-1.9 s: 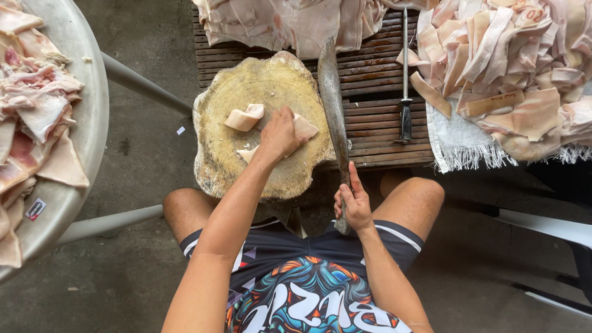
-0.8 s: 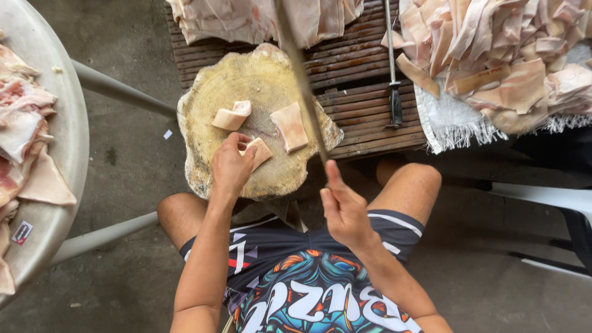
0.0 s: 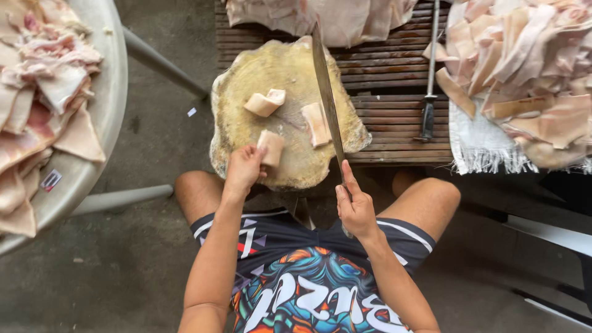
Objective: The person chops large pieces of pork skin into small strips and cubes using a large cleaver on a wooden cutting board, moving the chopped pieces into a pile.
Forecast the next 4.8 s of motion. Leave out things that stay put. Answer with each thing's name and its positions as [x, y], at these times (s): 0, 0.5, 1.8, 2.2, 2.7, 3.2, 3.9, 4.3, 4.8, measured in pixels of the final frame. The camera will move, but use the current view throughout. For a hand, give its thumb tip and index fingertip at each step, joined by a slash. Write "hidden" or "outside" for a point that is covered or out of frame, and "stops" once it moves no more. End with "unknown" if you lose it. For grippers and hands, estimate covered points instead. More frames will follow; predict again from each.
large cleaver: [329, 111] [250, 121] [351, 100] [354, 103] [365, 97] [361, 108] [355, 107] [351, 103] [339, 107]
curled pork skin piece: [265, 103] [265, 103] [282, 101] [287, 127] [253, 123] [305, 133] [278, 116] stops
small flat pork skin piece: [270, 148] [240, 114] stops
fatty pork skin strip: hidden [314, 125] [314, 125] [314, 125] [314, 125] [314, 125] [311, 116] [300, 117] [271, 139]
left hand: [265, 145]/[267, 152] [230, 157]/[222, 143] [287, 114]/[272, 93] [326, 126]/[281, 104] [257, 131]/[253, 123] [301, 143]/[288, 129] [332, 140]/[308, 106] [300, 125]/[311, 123] [270, 140]/[278, 133]
right hand: [337, 189]/[344, 160] [305, 210]/[299, 180] [361, 173]/[369, 146] [362, 171]/[369, 145] [368, 174]/[380, 147] [366, 177]/[375, 151] [363, 172]/[370, 145] [363, 179]/[369, 153] [353, 178]/[359, 151]

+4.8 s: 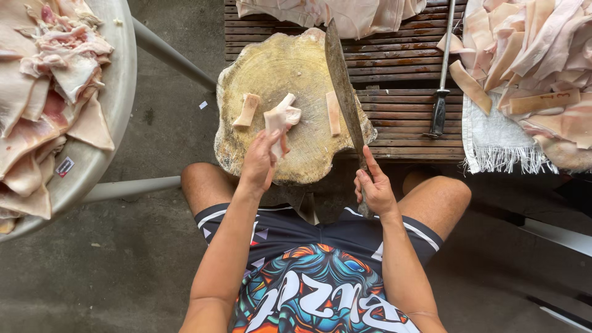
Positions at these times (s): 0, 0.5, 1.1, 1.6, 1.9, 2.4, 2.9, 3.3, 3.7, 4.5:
large cleaver: [346, 102] [256, 136] [244, 146] [258, 156] [266, 173] [236, 145] [284, 122] [377, 74] [380, 85] [377, 89]
curled pork skin piece: [287, 112] [287, 112] [287, 112] [287, 112] [287, 112] [287, 112] [287, 112] [287, 112] [287, 112] [301, 88]
rectangular pork skin piece: [333, 113] [333, 113] [333, 113] [333, 113] [333, 113] [333, 113] [333, 113] [333, 113] [333, 113] [338, 98]
small flat pork skin piece: [246, 110] [246, 110] [246, 110] [246, 110] [246, 110] [246, 110] [246, 110] [249, 97] hidden hidden
fatty pork skin strip: [276, 132] [246, 157] [253, 152] [243, 150] [314, 106] [314, 106] [314, 106] [314, 106] [314, 106] [320, 91]
thin fat trimming: hidden hidden hidden [271, 161] [265, 165] [224, 130] [172, 85] hidden hidden hidden
left hand: [275, 133]/[283, 126] [245, 155]/[244, 148] [245, 153]/[247, 151] [235, 144]/[239, 141] [262, 141]/[263, 127] [275, 167]/[276, 164] [146, 78]/[145, 74] [259, 109]/[234, 82] [311, 104]/[274, 90] [351, 113]/[305, 81]
right hand: [358, 175]/[365, 147] [305, 209]/[298, 182] [291, 206]/[280, 184] [303, 211]/[294, 189] [302, 203]/[288, 186] [302, 201]/[291, 184] [322, 195]/[325, 164] [367, 163]/[370, 134] [372, 164]/[375, 136] [369, 164]/[375, 138]

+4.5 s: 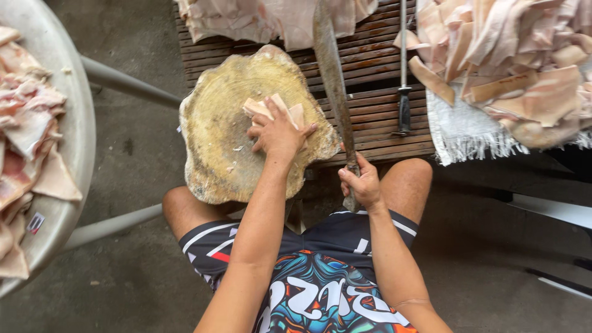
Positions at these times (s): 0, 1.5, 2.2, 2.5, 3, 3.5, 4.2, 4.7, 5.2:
large cleaver: [336, 97] [310, 100] [337, 85] [469, 16] [422, 53] [321, 105] [332, 101] outside outside
curled pork skin piece: [259, 109] [255, 120] [276, 79] outside hidden hidden hidden hidden hidden
rectangular pork skin piece: [296, 116] [270, 119] [290, 80] outside hidden hidden hidden hidden hidden
fatty pork skin strip: [280, 107] [268, 122] [288, 83] outside hidden hidden hidden hidden hidden
left hand: [314, 126]/[263, 100] [274, 129]/[263, 124] [301, 92]/[292, 80] outside outside outside outside/[148, 2] unknown
right hand: [340, 173]/[343, 145] [338, 153]/[337, 138] [360, 149]/[364, 130] [455, 95]/[459, 88] [418, 118]/[419, 107] [337, 153]/[338, 141] [344, 151]/[348, 136] outside outside

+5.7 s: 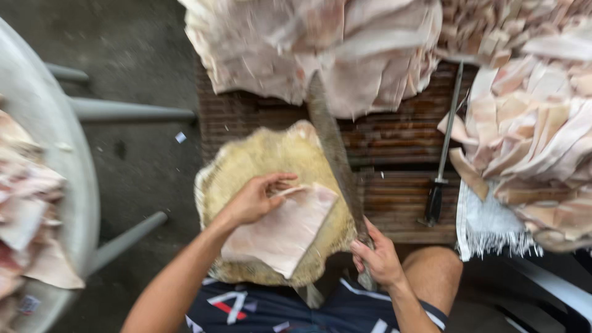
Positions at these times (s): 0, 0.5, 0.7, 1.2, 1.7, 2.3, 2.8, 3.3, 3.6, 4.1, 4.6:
large cleaver: [339, 166] [345, 170] [341, 182] [340, 213] [341, 218] [324, 242] [364, 302] [331, 228] [300, 235] [407, 326] [308, 226]
large pork skin sheet: [280, 228] [284, 250] [278, 263] [271, 308] [282, 256] [288, 264] [289, 265] [276, 262] [280, 265] [276, 268] [267, 267]
left hand: [282, 197]/[293, 172] [257, 252]/[253, 227] [273, 253]/[266, 227] [263, 251]/[252, 227] [254, 212]/[245, 193] [253, 213]/[247, 200] [250, 215]/[245, 201] [249, 214]/[241, 199] [249, 214]/[243, 201] [247, 217]/[239, 202] [247, 214]/[244, 197]
right hand: [357, 239]/[357, 209] [359, 235]/[363, 201] [354, 239]/[360, 205] [351, 264]/[359, 232] [346, 268]/[357, 239] [347, 297]/[352, 279] outside [353, 284]/[356, 255] [332, 290]/[332, 275] outside [334, 281]/[336, 256]

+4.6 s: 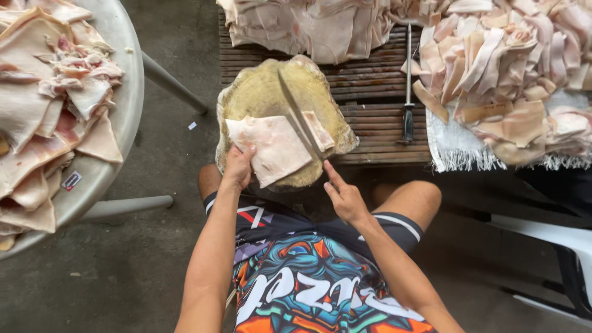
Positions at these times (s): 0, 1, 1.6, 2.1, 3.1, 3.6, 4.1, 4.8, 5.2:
large cleaver: [302, 125] [283, 133] [309, 121] [291, 112] [284, 130] [295, 111] [298, 113] [376, 104] [282, 126]
left hand: [254, 144]/[252, 132] [252, 142]/[247, 129] [235, 156]/[241, 153] [247, 166]/[246, 166] [254, 166]/[255, 166] [252, 167]/[254, 165] [260, 158]/[263, 157] stops
right hand: [326, 182]/[326, 158] [311, 192]/[307, 169] [331, 178]/[332, 151] [327, 196]/[329, 170] [311, 196]/[310, 171] [319, 203]/[324, 183] [322, 183]/[322, 158] [339, 210]/[342, 197] [318, 196]/[316, 173]

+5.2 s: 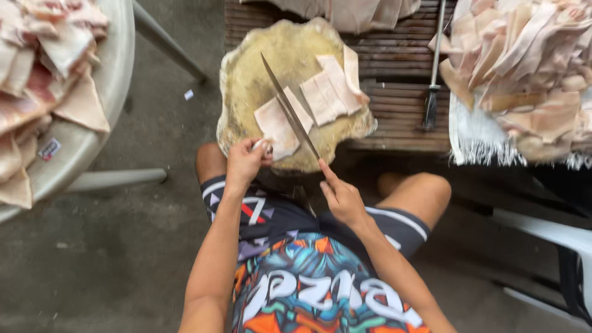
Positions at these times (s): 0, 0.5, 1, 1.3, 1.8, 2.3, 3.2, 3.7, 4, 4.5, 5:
large cleaver: [293, 116] [274, 127] [276, 131] [283, 132] [276, 124] [259, 133] [370, 102] [425, 104] [420, 103] [377, 109] [372, 110]
large pork skin sheet: [278, 127] [278, 135] [279, 136] [271, 148] [275, 134] [274, 138] [277, 131] [272, 126] stops
long pork skin strip: [353, 75] [353, 75] [353, 75] [353, 75] [353, 75] [353, 75] [353, 75] [354, 76] [351, 85] [361, 101] [349, 136]
left hand: [268, 149]/[273, 149] [268, 151]/[269, 152] [269, 150]/[272, 152] [263, 153]/[266, 154] [274, 146]/[278, 149] [269, 154]/[269, 155] [292, 142]/[270, 120] [361, 118]/[358, 111] [361, 116]/[361, 112] [331, 115]/[352, 103] [326, 133]/[341, 122]
right hand: [323, 194]/[324, 169] [302, 200]/[301, 172] [310, 205]/[312, 181] [314, 192]/[312, 167] [310, 207]/[310, 179] [299, 203]/[296, 176] [365, 178]/[380, 153] [393, 174]/[415, 154] [393, 171]/[415, 152] [370, 172]/[384, 148] [365, 172]/[379, 149]

